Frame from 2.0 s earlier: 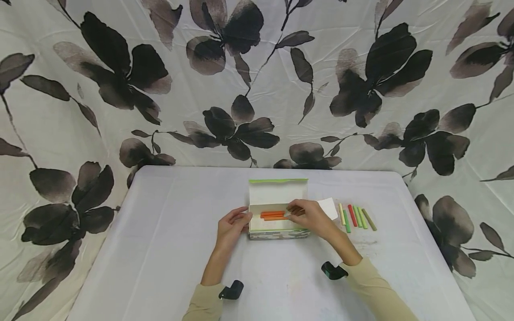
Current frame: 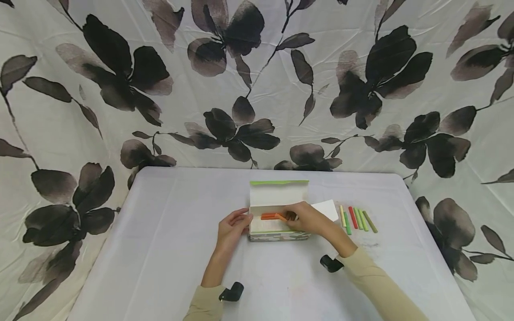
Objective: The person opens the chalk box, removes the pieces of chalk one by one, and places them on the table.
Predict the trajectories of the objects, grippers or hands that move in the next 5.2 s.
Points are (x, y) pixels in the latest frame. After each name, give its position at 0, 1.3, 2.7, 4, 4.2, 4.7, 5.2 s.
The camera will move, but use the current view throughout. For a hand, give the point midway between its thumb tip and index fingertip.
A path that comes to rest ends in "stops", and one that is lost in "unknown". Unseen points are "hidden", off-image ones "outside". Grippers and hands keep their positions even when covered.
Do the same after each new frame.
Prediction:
light orange chalk stick: (283, 218) (337, 206) (358, 247) stops
right hand: (274, 219) (327, 205) (347, 244) (342, 210) (337, 203) (309, 201) (286, 209)

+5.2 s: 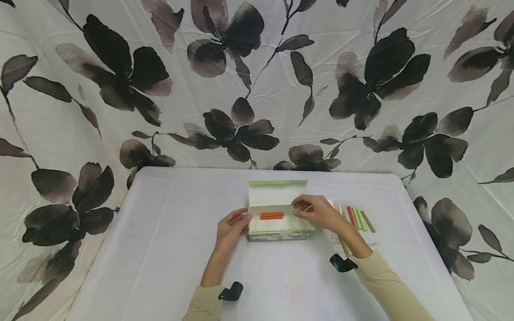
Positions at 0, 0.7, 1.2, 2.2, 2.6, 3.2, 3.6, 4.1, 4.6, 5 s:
orange chalk stick: (271, 218) (271, 218) (271, 219) (272, 225) (279, 222) (295, 214) (310, 210) (334, 210) (351, 220) (358, 232)
right hand: (285, 209) (270, 219) (269, 220) (264, 225) (271, 222) (286, 212) (301, 207) (323, 207) (342, 217) (349, 227)

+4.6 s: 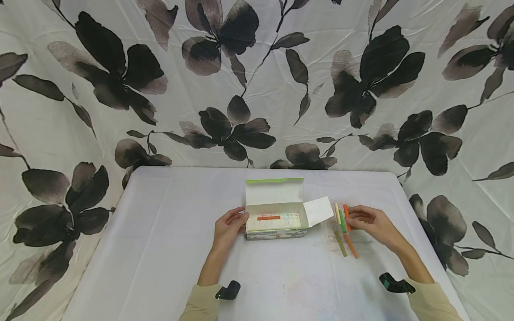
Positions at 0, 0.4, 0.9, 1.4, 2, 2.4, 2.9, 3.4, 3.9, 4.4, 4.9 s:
orange chalk stick: (347, 218) (354, 229) (355, 241) stops
right hand: (338, 215) (345, 226) (346, 238) (346, 232) (341, 210) (325, 201) (298, 202) (277, 210) (267, 218) (266, 219) (261, 217)

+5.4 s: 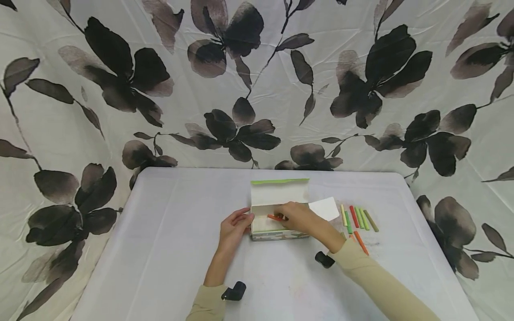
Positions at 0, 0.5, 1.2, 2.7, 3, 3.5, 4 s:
orange chalk stick: (276, 218) (292, 212) (327, 206) (370, 241) stops
right hand: (271, 220) (284, 213) (317, 207) (360, 241) (359, 242) (359, 239) (361, 230)

